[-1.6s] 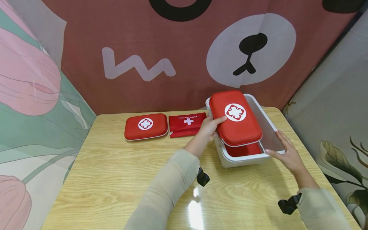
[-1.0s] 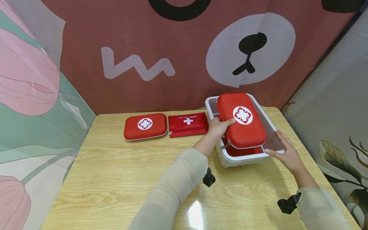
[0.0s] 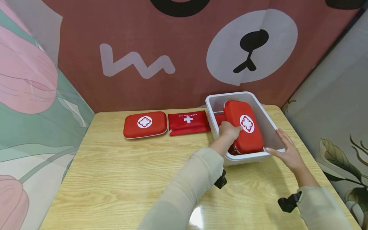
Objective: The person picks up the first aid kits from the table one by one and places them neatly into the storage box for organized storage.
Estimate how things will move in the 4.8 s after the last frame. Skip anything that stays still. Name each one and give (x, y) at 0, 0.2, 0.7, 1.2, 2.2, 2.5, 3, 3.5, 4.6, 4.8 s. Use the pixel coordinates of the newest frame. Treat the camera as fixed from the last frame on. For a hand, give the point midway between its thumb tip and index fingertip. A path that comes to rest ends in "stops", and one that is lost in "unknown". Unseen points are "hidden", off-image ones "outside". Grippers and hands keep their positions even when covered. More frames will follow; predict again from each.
red hard-shell first aid case: (244, 126) (244, 128) (243, 131) (240, 133) stops
left hand: (238, 127) (238, 128) (237, 130) (239, 126) (215, 122) (206, 125) (185, 128) (171, 129) (149, 133) (148, 134)

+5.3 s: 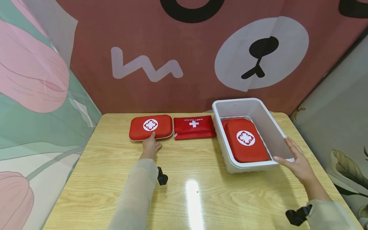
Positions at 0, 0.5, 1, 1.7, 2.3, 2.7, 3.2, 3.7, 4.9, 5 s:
red hard-shell first aid case: (151, 127) (151, 127) (151, 127) (150, 128) (150, 128) (156, 123) (165, 119) (180, 117) (205, 120) (207, 120)
left hand: (153, 135) (154, 134) (154, 133) (148, 136) (148, 135) (154, 128) (160, 125) (171, 122) (193, 124) (195, 124)

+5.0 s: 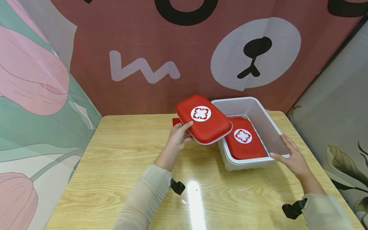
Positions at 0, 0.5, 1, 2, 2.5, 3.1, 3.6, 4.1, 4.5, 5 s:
red hard-shell first aid case: (204, 118) (213, 121) (221, 122) (235, 122) (239, 123) (244, 126) (246, 129) (248, 132) (248, 132) (246, 134)
left hand: (192, 123) (200, 124) (208, 124) (222, 123) (228, 122) (234, 124) (238, 128) stops

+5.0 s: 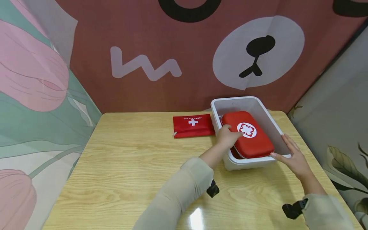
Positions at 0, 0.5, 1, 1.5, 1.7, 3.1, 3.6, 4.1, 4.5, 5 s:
left hand: (239, 130) (228, 128) (213, 130) (199, 135) (193, 136) (184, 133) unknown

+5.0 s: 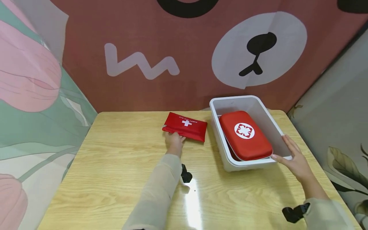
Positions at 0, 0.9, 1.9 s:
flat red first aid pouch with white cross: (186, 127) (185, 117) (193, 109)
left hand: (174, 132) (172, 118) (177, 110)

